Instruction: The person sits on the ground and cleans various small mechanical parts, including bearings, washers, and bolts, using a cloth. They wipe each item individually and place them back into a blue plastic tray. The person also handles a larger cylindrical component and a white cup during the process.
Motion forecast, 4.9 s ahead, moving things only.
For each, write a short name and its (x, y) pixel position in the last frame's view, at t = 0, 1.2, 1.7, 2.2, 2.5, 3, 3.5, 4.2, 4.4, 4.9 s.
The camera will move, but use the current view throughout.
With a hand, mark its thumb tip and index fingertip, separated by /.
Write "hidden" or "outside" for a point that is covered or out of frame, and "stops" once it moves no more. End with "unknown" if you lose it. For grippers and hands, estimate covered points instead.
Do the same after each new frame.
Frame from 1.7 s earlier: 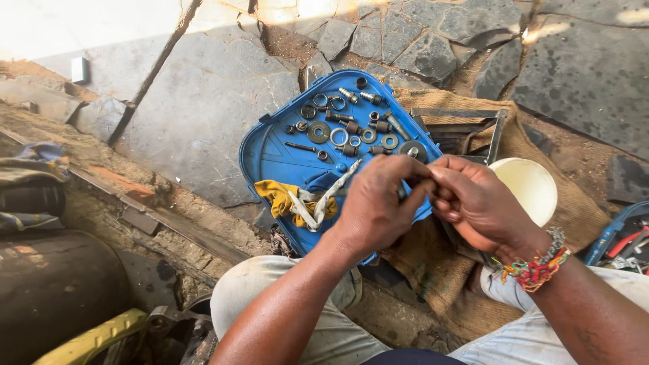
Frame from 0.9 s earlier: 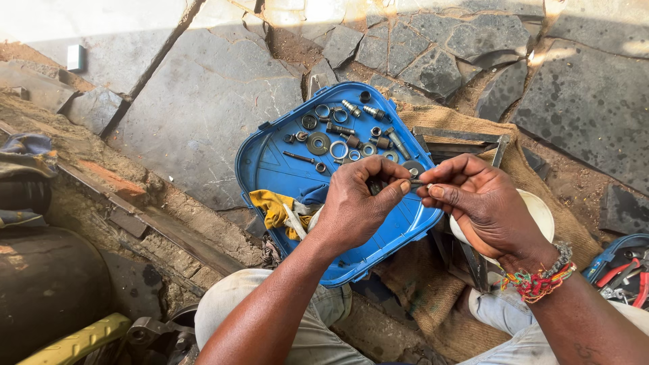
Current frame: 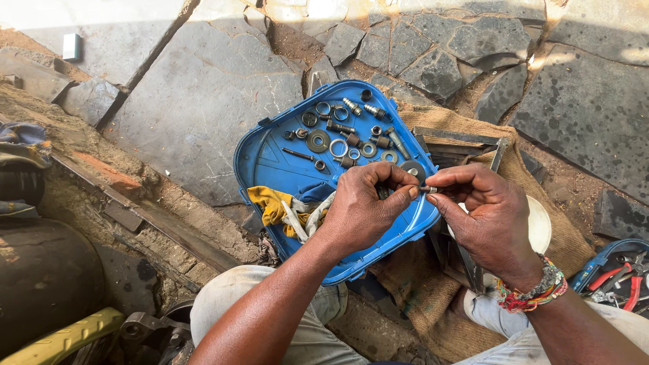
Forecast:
thin bolt with small silver nut: (427, 189) (433, 193) (435, 199) (437, 201) (432, 210) (437, 206) (430, 201) (438, 206) (438, 206) (434, 199)
left hand: (416, 192)/(411, 186) (420, 196)/(418, 183) (425, 205)/(419, 202) (426, 207)/(419, 203) (427, 212)/(420, 206) (429, 212)/(421, 205) (425, 209)/(419, 204) (430, 210)/(418, 211) (432, 211)/(416, 212) (427, 204)/(417, 211)
right hand: (431, 198)/(435, 180) (430, 199)/(435, 192) (441, 210)/(447, 192) (436, 209)/(443, 198) (442, 207)/(447, 233) (452, 197)/(441, 224) (439, 206)/(432, 204) (440, 221)/(449, 192) (437, 214)/(443, 202) (460, 201)/(445, 208)

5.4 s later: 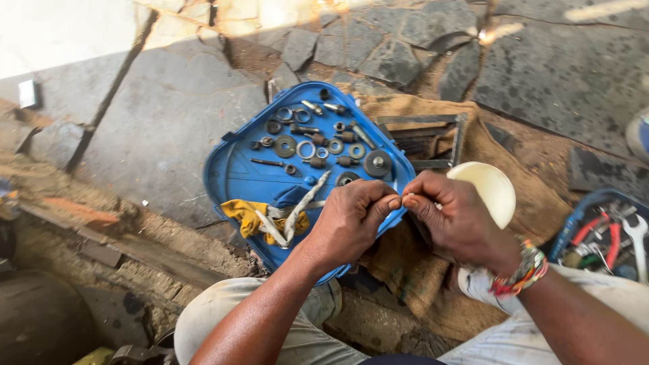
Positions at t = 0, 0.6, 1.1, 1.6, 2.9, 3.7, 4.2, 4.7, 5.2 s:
thick black round disc: hidden (304, 190) (279, 174) (270, 178) (270, 203) stops
grey-white cleaning rag: (292, 216) (292, 216) (292, 216) hidden (398, 242) (406, 263) (381, 228) (372, 198) (356, 202)
small blue cap: hidden (321, 243) (321, 243) (347, 209) hidden hidden hidden (393, 200) (393, 201)
left hand: (400, 202)/(392, 202) (292, 139)/(316, 146) (256, 125)/(271, 119) (228, 128)/(283, 116) (393, 231)/(395, 223) (408, 228)/(414, 231) (388, 192)/(404, 191) (361, 186)/(363, 185) (330, 176)/(335, 175)
right hand: (403, 202)/(406, 201) (508, 186)/(511, 178) (347, 246)/(349, 232) (353, 214)/(349, 194) (403, 258)/(412, 233) (438, 240)/(409, 220) (392, 239)/(382, 204) (408, 192)/(399, 185) (416, 180)/(414, 174)

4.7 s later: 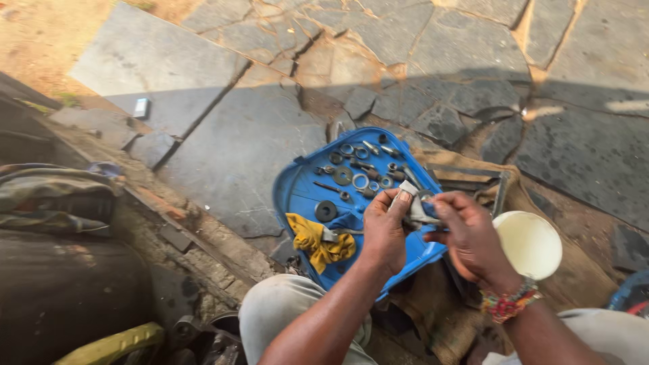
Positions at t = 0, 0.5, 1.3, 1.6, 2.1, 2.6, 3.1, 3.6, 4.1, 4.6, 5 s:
grey-white cleaning rag: (414, 203) (401, 204) (402, 199) (405, 201) (416, 199) (422, 215) (424, 229) (422, 217) (428, 232) (383, 201) (315, 174)
small blue cap: (430, 209) (431, 209) (434, 208) (429, 208) hidden hidden hidden (446, 247) (457, 245) (467, 244) (504, 235)
left hand: (403, 199)/(405, 200) (380, 186)/(383, 187) (394, 189)/(393, 186) (398, 191)/(400, 187) (419, 205)/(417, 184) (438, 240)/(433, 202) (420, 232)/(426, 200) (418, 233)/(429, 192) (426, 235)/(434, 207) (373, 197)/(377, 177) (312, 169)/(301, 146)
right hand: (443, 207)/(436, 202) (450, 199)/(448, 194) (431, 221)/(427, 197) (432, 218)/(426, 197) (436, 220)/(424, 207) (441, 221)/(435, 221) (438, 218)/(431, 218) (422, 240)/(445, 238) (447, 219)/(450, 232) (473, 221)/(462, 243) (542, 211)/(529, 221)

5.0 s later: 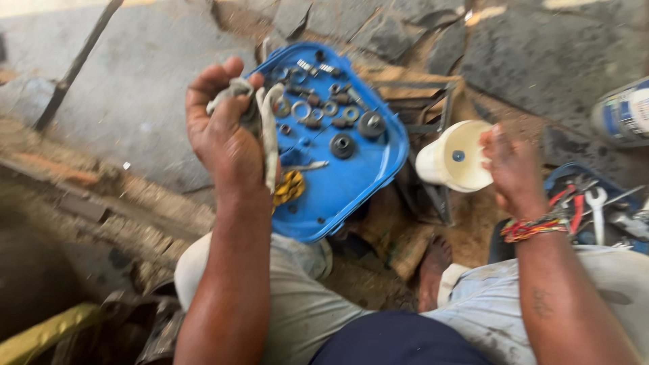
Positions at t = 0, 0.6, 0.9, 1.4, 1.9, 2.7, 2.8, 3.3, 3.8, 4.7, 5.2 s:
grey-white cleaning rag: (248, 106) (209, 86) (215, 80) (293, 93) (391, 168) (368, 151) (380, 165) (373, 147) (384, 139) (405, 138) (284, 94)
small dark ring: hidden hidden hidden (353, 169) hidden hidden hidden hidden hidden hidden (475, 139)
left hand: (242, 98)/(221, 67) (190, 76)/(179, 65) (194, 66)/(186, 58) (283, 84)/(283, 80) (400, 147)/(403, 130) (337, 116)/(360, 124) (363, 133)/(383, 134) (371, 134)/(374, 131) (383, 146)/(382, 139) (385, 163)/(404, 124) (271, 89)/(269, 63)
right hand: (496, 126)/(481, 138) (316, 220)/(320, 216) (314, 203)/(323, 199) (367, 162)/(364, 157) (404, 160)/(404, 152) (387, 170)/(385, 147) (377, 162)/(380, 154) (381, 158)/(382, 142) (391, 142)/(394, 144) (412, 139)/(398, 136) (465, 140)/(458, 132)

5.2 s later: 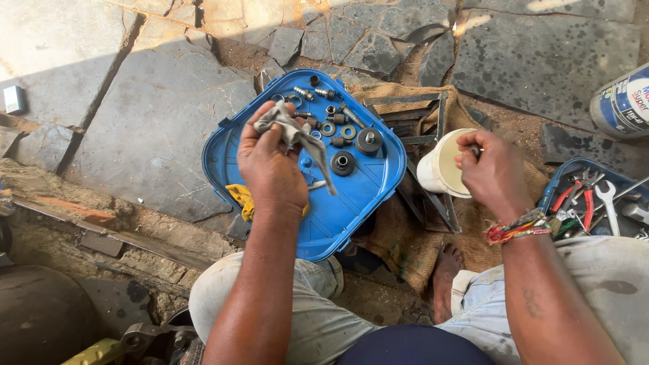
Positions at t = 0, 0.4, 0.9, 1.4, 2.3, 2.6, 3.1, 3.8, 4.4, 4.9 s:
grey-white cleaning rag: (287, 129) (272, 130) (227, 133) (267, 125) (348, 132) (366, 116) (351, 121) (376, 150) (365, 166) (359, 147)
small dark ring: (474, 151) (461, 175) (461, 175) hidden hidden hidden hidden hidden hidden hidden
left hand: (275, 126)/(271, 103) (255, 125)/(251, 104) (204, 127)/(197, 107) (257, 121)/(248, 108) (355, 124)/(354, 118) (405, 145)/(379, 127) (392, 129)/(374, 121) (178, 118)/(196, 101) (229, 110)/(239, 109) (203, 116)/(217, 108)
right hand: (464, 154)/(457, 146) (513, 143)/(509, 135) (502, 164)/(505, 152) (413, 161)/(413, 144) (354, 123)/(339, 122) (377, 117)/(369, 111) (372, 102)/(355, 105) (364, 150)/(361, 141) (352, 167)/(355, 160) (343, 140)/(345, 144)

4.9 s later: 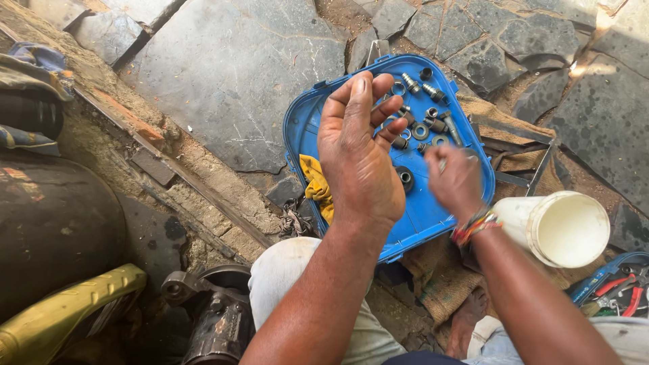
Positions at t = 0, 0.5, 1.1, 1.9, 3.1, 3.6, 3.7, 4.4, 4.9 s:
grey-white cleaning rag: (442, 165) (490, 166) (591, 166) (557, 243) (389, 128) (412, 166) (419, 177) (460, 196) (502, 214)
large steel bolt: (452, 129) (443, 122) (488, 145) (538, 233) (330, 66) (335, 145) (388, 149) (467, 269) (459, 231)
large flat dark washer: (372, 120) (372, 120) (372, 120) (372, 120) (372, 120) (380, 117) (416, 127) (467, 152) (519, 177)
left hand: (357, 85)/(365, 80) (366, 83)/(369, 78) (481, 153)/(485, 133) (534, 200)/(490, 213) (289, 100)/(313, 82) (295, 98)/(323, 109) (353, 89)/(366, 106) (501, 204)/(504, 218) (471, 165)/(477, 167)
right hand: (428, 151)/(427, 155) (447, 128)/(454, 123) (634, 123)/(598, 113) (572, 245)/(563, 220) (380, 130)/(382, 118) (374, 126)/(383, 115) (413, 128)/(418, 124) (529, 201)/(511, 189) (505, 181)/(492, 148)

